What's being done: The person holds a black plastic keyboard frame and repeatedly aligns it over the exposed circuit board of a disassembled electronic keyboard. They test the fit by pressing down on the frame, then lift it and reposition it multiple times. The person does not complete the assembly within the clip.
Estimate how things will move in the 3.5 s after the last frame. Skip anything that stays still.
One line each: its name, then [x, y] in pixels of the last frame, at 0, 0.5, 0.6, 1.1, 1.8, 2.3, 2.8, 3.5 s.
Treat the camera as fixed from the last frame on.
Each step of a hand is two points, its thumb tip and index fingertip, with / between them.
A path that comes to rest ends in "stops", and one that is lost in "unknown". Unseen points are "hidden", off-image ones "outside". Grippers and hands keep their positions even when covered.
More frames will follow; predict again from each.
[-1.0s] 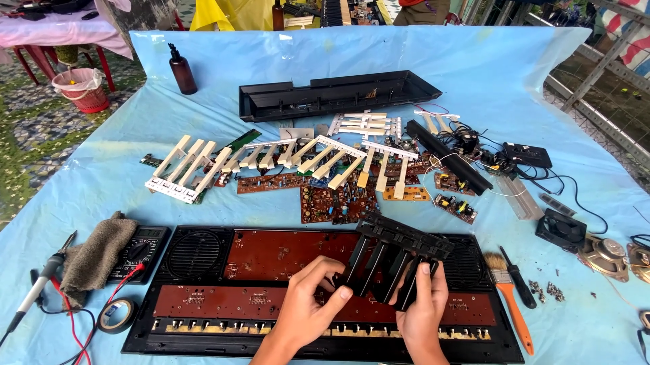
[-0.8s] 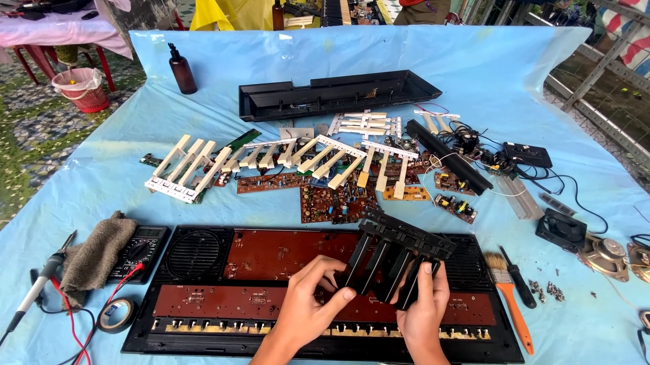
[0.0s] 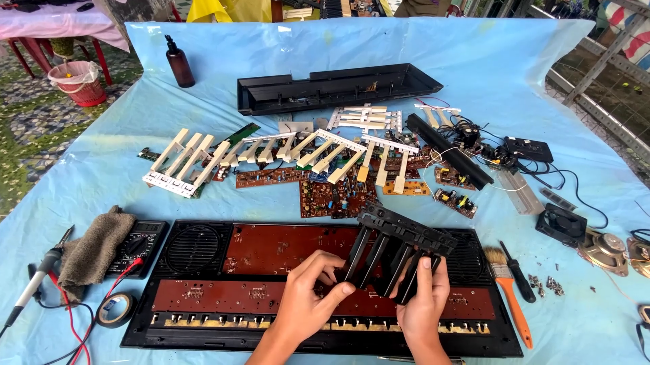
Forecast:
black plastic piano key frame: [396, 249] [401, 250] [390, 255] [359, 264] [259, 192] [248, 189] [238, 186] [238, 186]
left hand: [352, 283]/[344, 268] [348, 282]/[344, 268] [342, 284]/[343, 260] [329, 266]/[326, 241] [226, 213]/[232, 223] [218, 199]/[218, 200] [252, 217]/[240, 226] [314, 314]/[298, 268]
right hand: [424, 260]/[414, 257] [425, 264]/[415, 258] [414, 264]/[403, 253] [392, 270]/[381, 254] [403, 258]/[407, 234] [399, 257]/[403, 236] [391, 263]/[400, 238] [327, 303]/[333, 272]

